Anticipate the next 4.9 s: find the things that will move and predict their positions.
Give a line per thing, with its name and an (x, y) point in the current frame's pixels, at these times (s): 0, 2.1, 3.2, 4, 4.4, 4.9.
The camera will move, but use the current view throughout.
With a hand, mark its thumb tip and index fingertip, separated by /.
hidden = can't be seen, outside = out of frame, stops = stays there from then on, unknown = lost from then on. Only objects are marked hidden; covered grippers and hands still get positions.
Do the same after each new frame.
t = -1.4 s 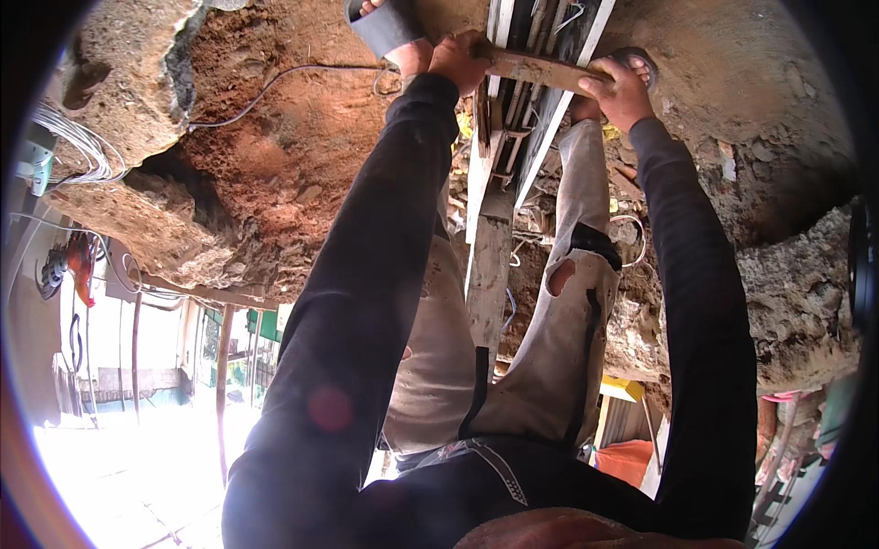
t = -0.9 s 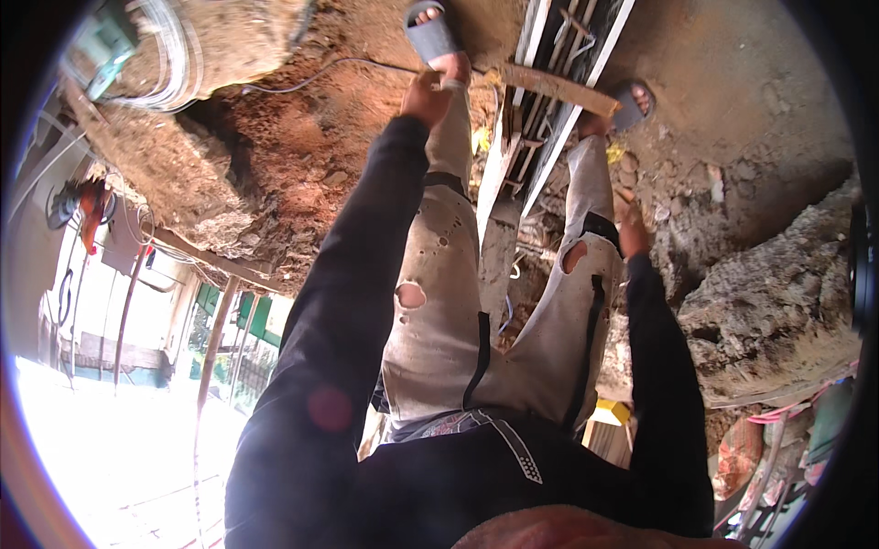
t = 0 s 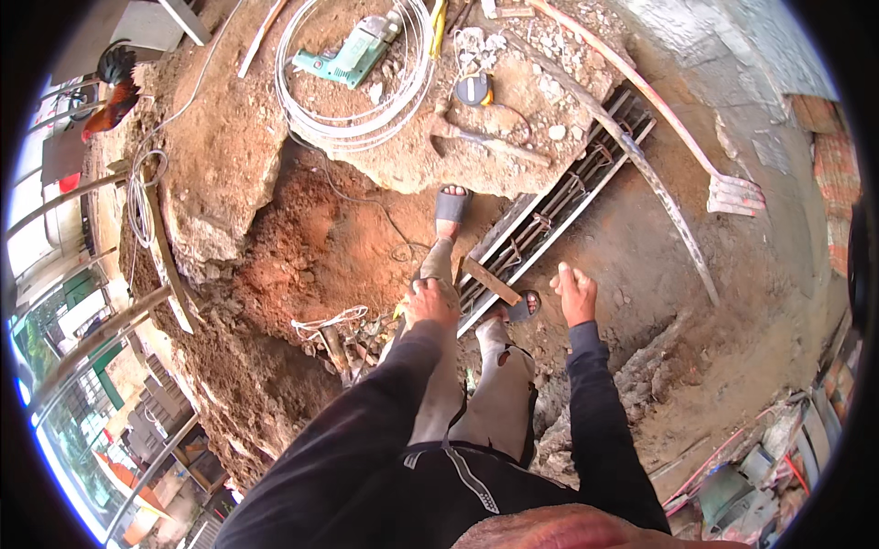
coil of silver wire: (354, 71) (307, 77) hidden (299, 95) stops
small metal nail: hidden hidden hidden (418, 80) (407, 245) (403, 223)
left hand: (450, 308)/(429, 288) (433, 285)/(417, 271) (437, 279)/(420, 267) (433, 282)/(416, 270) (408, 257)/(412, 248) (410, 229)/(410, 225)
right hand: (559, 268)/(554, 285) (331, 91)/(353, 92) (428, 92)/(437, 84) (420, 85)/(414, 82) (413, 237)/(418, 236) (473, 152)/(476, 133)

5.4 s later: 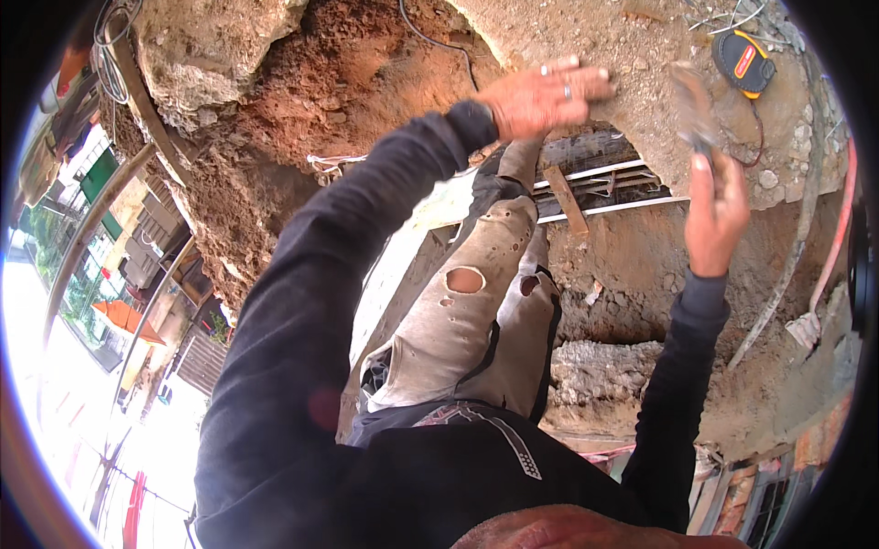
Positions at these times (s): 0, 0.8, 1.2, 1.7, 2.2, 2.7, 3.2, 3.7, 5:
claw hammer: (698, 126) (642, 195) (643, 108) (639, 99) (631, 88) (655, 114) (673, 147) (678, 148) (629, 118)
left hand: (568, 112)/(603, 96) (544, 62)/(551, 30) (548, 86)/(558, 37) (551, 87)/(559, 41) (551, 88)/(558, 40) (545, 88)/(555, 40) (557, 62)/(560, 41) (547, 70)/(540, 79) (543, 118)/(550, 68)
right hand: (699, 159)/(702, 152) (624, 217)/(621, 220) (626, 142)/(642, 118) (619, 120)/(641, 91) (620, 113)/(636, 88) (634, 135)/(658, 111) (654, 170)/(671, 149) (661, 171)/(678, 147) (609, 152)/(631, 121)

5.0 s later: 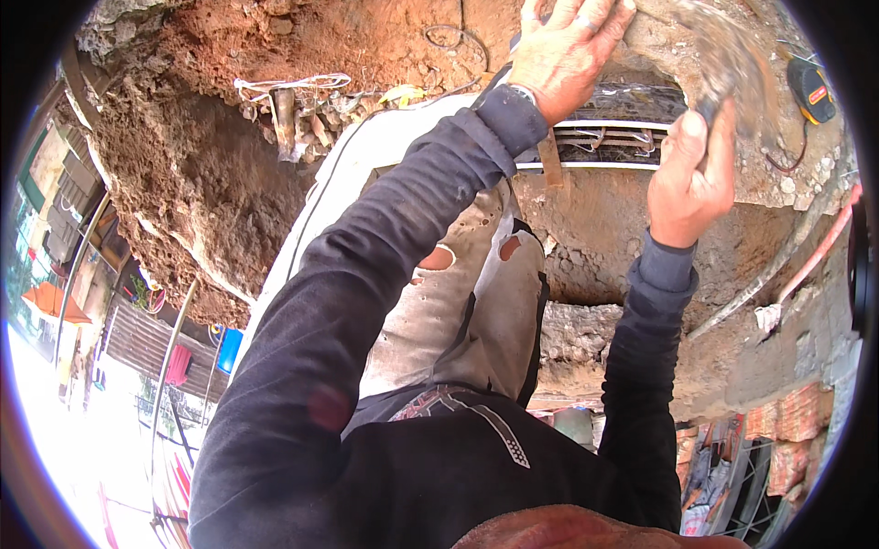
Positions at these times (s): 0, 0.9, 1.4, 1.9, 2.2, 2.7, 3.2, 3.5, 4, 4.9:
claw hammer: (717, 88) (724, 99) (732, 111) (721, 145) (718, 143) (651, 240) (547, 249) (521, 228) (508, 215) (524, 217)
small metal nail: hidden hidden hidden hidden hidden hidden (531, 239) (540, 162) hidden hidden
left hand: (591, 48)/outside (602, 47)/outside (614, 48)/(628, 17) outside (668, 53)/(658, 75) (626, 221)/(606, 220) (539, 239)/(534, 233) (541, 171)/(543, 168) (547, 162)/(546, 164) (548, 168)/(553, 170)
right hand: (689, 114)/(712, 90) (688, 100)/(701, 83) (708, 125)/(721, 109) (704, 161)/(716, 144) (702, 160)/(706, 142) (614, 248)/(619, 247) (541, 243)/(533, 242) (519, 223)/(512, 221) (500, 213)/(491, 215) (514, 225)/(507, 217)

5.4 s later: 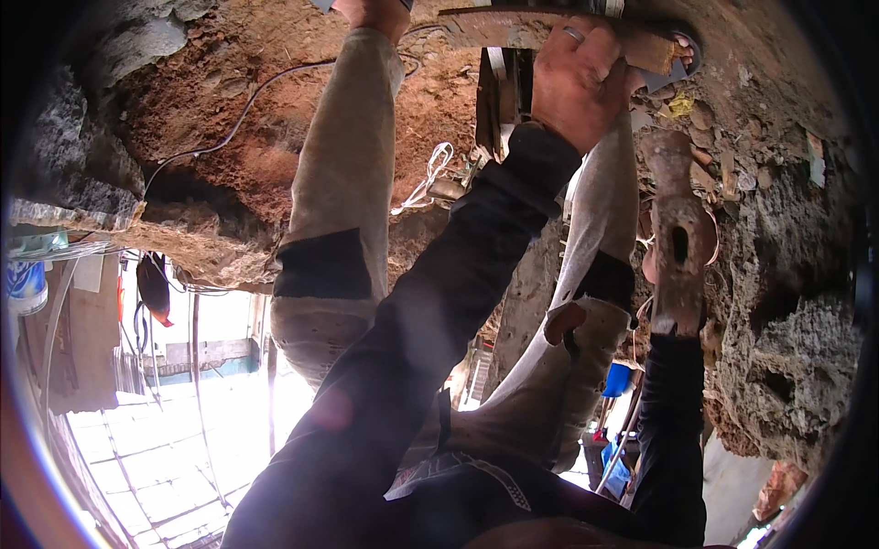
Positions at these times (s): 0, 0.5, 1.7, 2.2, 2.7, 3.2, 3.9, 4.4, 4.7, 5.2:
short wooden strip: (552, 32) (551, 29) (599, 35) (599, 34) (597, 36) (584, 34) (589, 34) (553, 31) (560, 29) (565, 32)
claw hammer: (679, 233) (687, 170) (683, 153) (684, 216) (674, 123) (631, 182) (657, 118) (634, 289) (608, 276) (607, 270)
left hand: (623, 65)/(618, 54) (626, 76)/(615, 58) (586, 23)/(593, 4) (588, 26)/(596, 7) (590, 24)/(598, 5) (587, 27)/(594, 4) (589, 33)/(590, 7) (476, 19)/outside (477, 24)/(477, 11) (494, 31)/(480, 22)
right hand: (647, 201)/(657, 191) (662, 180)/(672, 167) (670, 175)/(670, 169) (681, 188)/(683, 176) (680, 165)/(687, 163) (653, 176)/(670, 168) (672, 153)/(678, 150) (605, 315)/(615, 316) (583, 305)/(597, 301) (580, 294)/(592, 297)

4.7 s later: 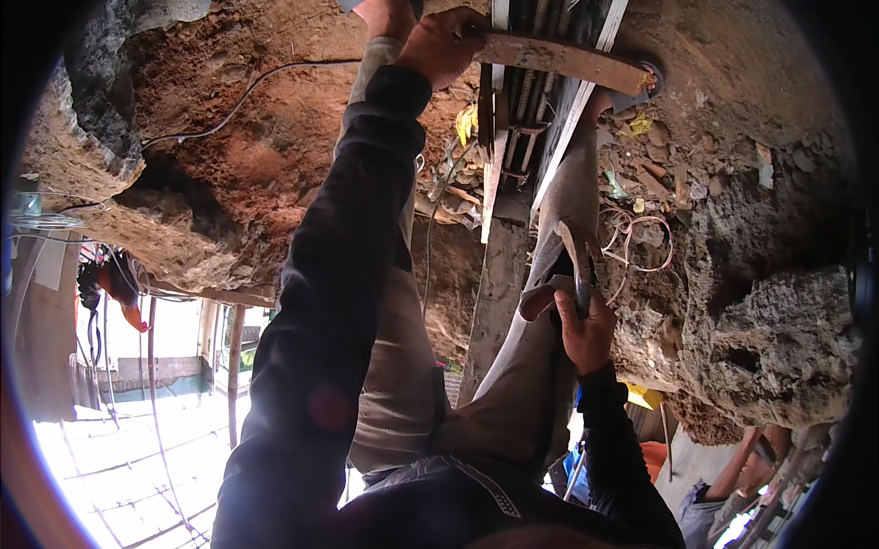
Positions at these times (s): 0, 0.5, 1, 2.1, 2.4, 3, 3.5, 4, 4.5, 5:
claw hammer: (581, 268) (580, 263) (615, 253) (620, 246) (622, 247) (626, 224) (617, 226) (642, 226) (649, 239) (654, 248)
left hand: (479, 44)/(479, 32) (493, 51)/(479, 42) (498, 44)/(489, 40) (490, 46)/(514, 16) (492, 45)/(509, 24) (481, 51)/(505, 8) (380, 212)/(359, 175) (429, 236)/(367, 172) (421, 239)/(356, 189) (449, 233)/(438, 204)
right hand: (561, 293)/(572, 291) (557, 285)/(566, 288) (584, 284)/(594, 287) (597, 280)/(605, 280) (599, 279)/(604, 281) (604, 260)/(616, 265) (608, 249)/(616, 244) (631, 261)/(633, 247) (624, 259)/(624, 256) (630, 265)/(627, 268)

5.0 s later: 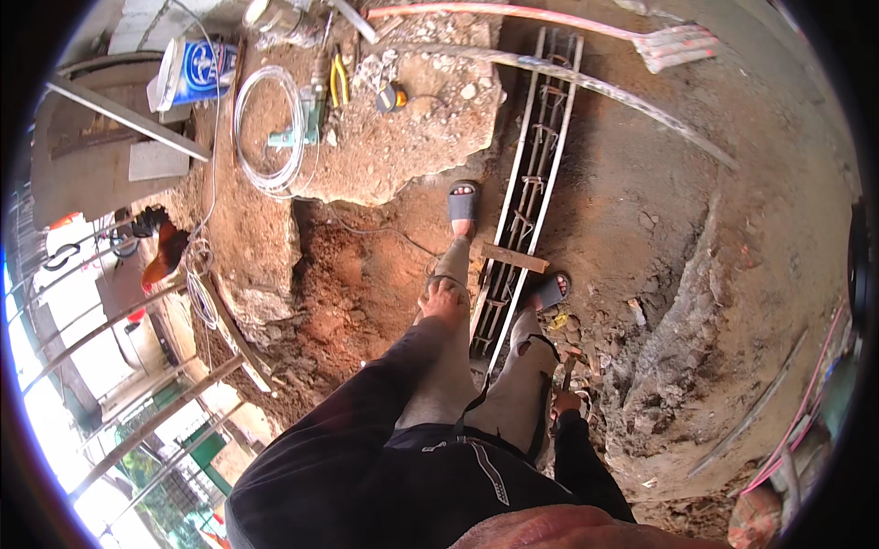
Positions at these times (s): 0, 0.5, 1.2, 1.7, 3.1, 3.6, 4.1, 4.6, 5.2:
claw hammer: (567, 376) (544, 333) (524, 226) (482, 56) (501, 66) (495, 68) stops
green electric drill: (308, 117) (308, 117) (308, 117) (308, 117) (303, 102) (277, 93) hidden hidden hidden
coil of silver wire: (269, 129) (269, 129) (269, 129) (269, 129) (269, 129) (245, 115) (268, 145) stops
left hand: (461, 304)/(458, 295) (462, 256)/(455, 255) (402, 220)/(405, 214) (385, 192)/(386, 189) (316, 110)/(285, 83) (287, 88)/(268, 71) (322, 103)/(291, 80) (355, 141)/(350, 129) (370, 162)/(361, 128)
right hand: (552, 389)/(551, 395) (537, 355)/(551, 358) (505, 248)/(520, 258) (469, 71)/(491, 74) (482, 82)/(511, 73) (476, 84)/(507, 76) stops

